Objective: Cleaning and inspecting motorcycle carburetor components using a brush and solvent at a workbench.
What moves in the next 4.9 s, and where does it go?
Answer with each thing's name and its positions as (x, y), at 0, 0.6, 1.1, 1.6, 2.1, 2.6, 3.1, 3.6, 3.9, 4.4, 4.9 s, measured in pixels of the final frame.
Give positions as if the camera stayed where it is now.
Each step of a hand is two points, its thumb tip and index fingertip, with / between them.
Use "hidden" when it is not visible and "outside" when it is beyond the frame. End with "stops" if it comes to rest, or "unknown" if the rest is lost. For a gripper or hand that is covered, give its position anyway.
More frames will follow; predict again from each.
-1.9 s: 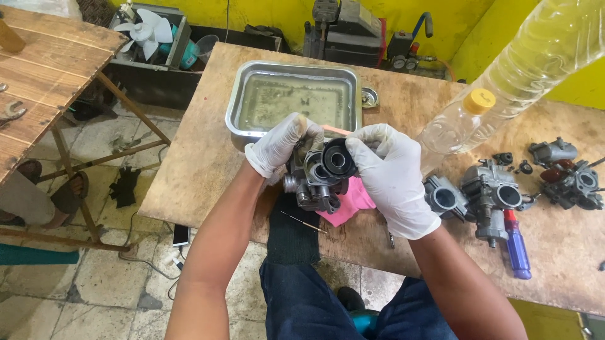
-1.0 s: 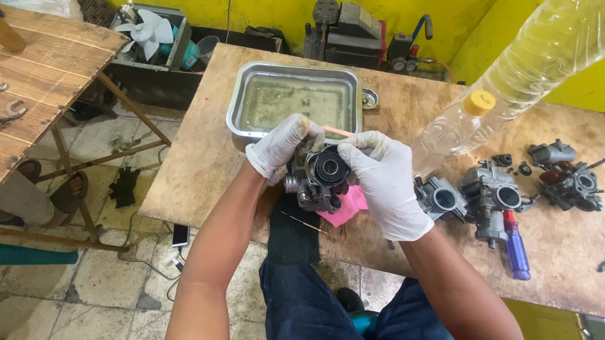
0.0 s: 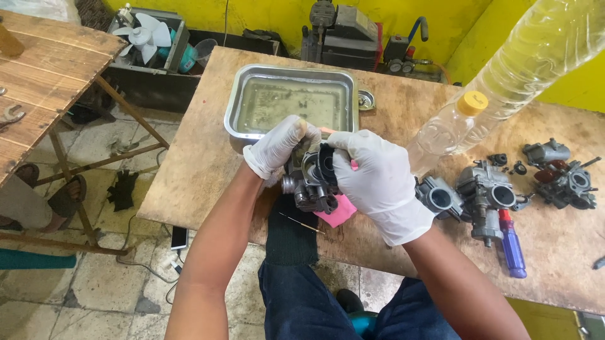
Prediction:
black rubber diaphragm slide: (327, 163) (319, 161) (321, 158) (323, 158) (321, 166) (317, 167) (320, 170) (316, 170) (322, 171) stops
left hand: (314, 125)/(315, 151) (312, 122)/(309, 155) (324, 125)/(332, 148) (315, 122)/(320, 149) (302, 124)/(307, 158) (327, 121)/(342, 142) (319, 126)/(319, 157) (317, 129)/(316, 148) (316, 128)/(316, 151) (318, 124)/(319, 157) (317, 124)/(315, 160)
right hand: (342, 150)/(326, 144) (329, 146)/(337, 152) (330, 180)/(318, 146) (330, 177)/(306, 156) (319, 212)/(313, 167) (315, 158)/(296, 147) (322, 155)/(317, 152) (313, 157)/(316, 154) (313, 154)/(313, 152) (330, 145)/(314, 138) (343, 158)/(308, 150)

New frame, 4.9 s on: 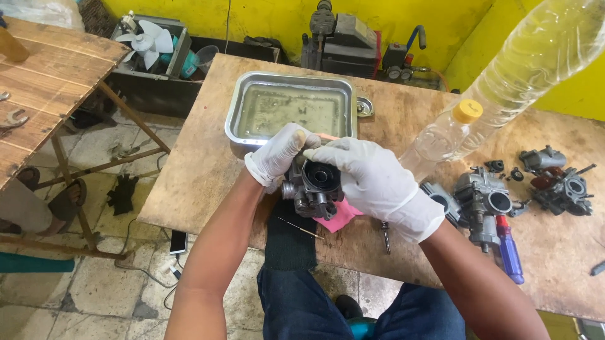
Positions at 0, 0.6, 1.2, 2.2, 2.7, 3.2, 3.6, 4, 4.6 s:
grey metal carburetor body: (311, 188) (313, 187) (333, 190) (334, 202) (332, 196) (328, 188) (343, 216) stops
black rubber diaphragm slide: (320, 175) (321, 173) (334, 167) (340, 176) (337, 167) hidden hidden hidden hidden
left hand: (316, 131)/(314, 166) (311, 127)/(313, 162) (310, 106)/(329, 144) (330, 111)/(330, 143) (319, 115)/(322, 139) (309, 117)/(313, 132) (282, 114)/(295, 111) (323, 204)/(330, 167) (416, 227)/(400, 221)
right hand: (342, 164)/(307, 156) (340, 182)/(324, 135) (315, 203)/(346, 135) (336, 217)/(366, 160) (332, 218)/(354, 163) (331, 222)/(347, 167) (339, 225)/(358, 167) (517, 198)/(426, 114) (449, 104)/(383, 63)

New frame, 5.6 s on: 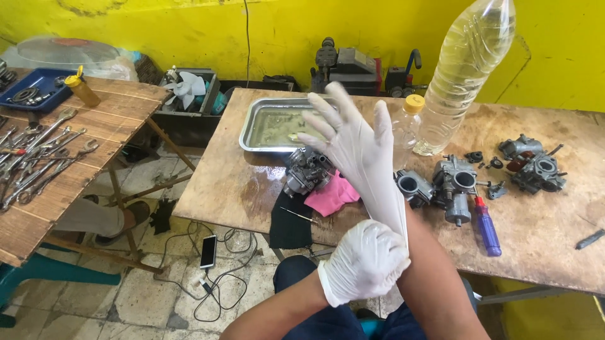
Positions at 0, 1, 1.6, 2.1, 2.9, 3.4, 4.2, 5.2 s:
left hand: (407, 246)/(395, 245) (408, 279)/(396, 279) (410, 287)/(398, 286) (409, 293)/(397, 292) (352, 205)/(341, 193) (408, 254)/(399, 254) (420, 268)/(413, 265) (315, 174)/(317, 167)
right hand: (380, 101)/(328, 85) (337, 112)/(324, 94) (361, 111)/(338, 126) (302, 144)/(317, 99) (304, 136)/(300, 132) (281, 155)/(276, 126) (259, 155)/(252, 111) (343, 104)/(337, 91)

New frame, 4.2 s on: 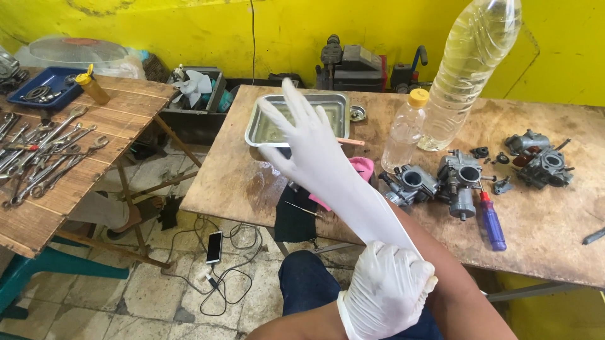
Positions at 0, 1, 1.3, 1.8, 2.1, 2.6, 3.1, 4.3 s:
round metal carburetor cap: (357, 114) hidden hidden hidden hidden (360, 118) (353, 141) (344, 183)
left hand: (422, 259)/(415, 256) (319, 167)/(321, 160) (297, 151)/(296, 147) (290, 159)/(289, 155) stops
right hand: (264, 148)/(257, 105) (347, 100)/(341, 87) (352, 104)/(352, 93) (358, 116)/(360, 118) (358, 114)/(362, 116) (363, 112)/(366, 114) (364, 159)/(365, 162) (350, 179)/(354, 177)

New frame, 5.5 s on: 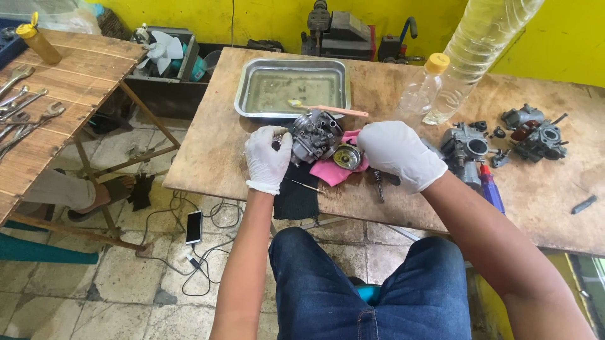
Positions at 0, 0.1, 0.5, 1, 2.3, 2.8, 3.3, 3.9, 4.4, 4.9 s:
round metal carburetor cap: (347, 157) (347, 157) (344, 151) (354, 140) (353, 151) hidden hidden hidden hidden (344, 154)
left hand: (289, 135)/(286, 132) (289, 135)/(286, 132) (289, 135)/(286, 132) (288, 135)/(286, 133) (295, 133)/(289, 131) (293, 133)/(289, 131) (282, 129)/(283, 122) (306, 152)/(285, 106) (311, 148)/(283, 109) (311, 148)/(283, 109)
right hand: (369, 153)/(370, 150) (366, 152)/(366, 150) (351, 164)/(347, 161) (367, 148)/(362, 138) (335, 137)/(338, 128) (326, 148)/(333, 149) (323, 159)/(321, 154) (332, 171)/(314, 150) (333, 176)/(332, 155) (351, 143)/(348, 136)

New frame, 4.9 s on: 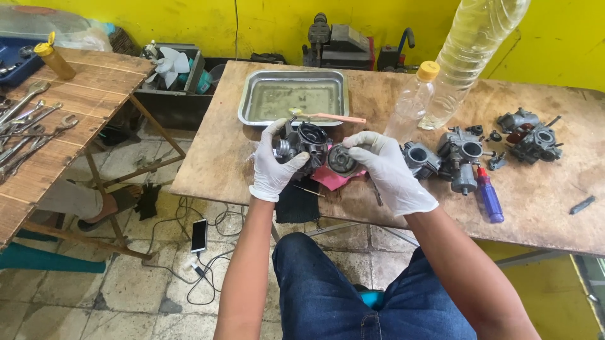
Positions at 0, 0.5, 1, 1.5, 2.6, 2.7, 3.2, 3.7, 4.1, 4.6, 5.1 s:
round metal carburetor cap: (341, 159) (337, 168) (340, 173) (329, 186) (325, 195) (325, 195) (330, 181) (326, 135) (318, 134) stops
right hand: (348, 149)/(345, 142) (345, 160)/(336, 149) (363, 178)/(337, 160) (342, 190)/(330, 179) (335, 211)/(332, 194) (334, 211)/(328, 193) (334, 199)/(330, 177) (323, 148)/(326, 120) (320, 142)/(319, 121) (318, 143)/(315, 123) (316, 145)/(314, 124)

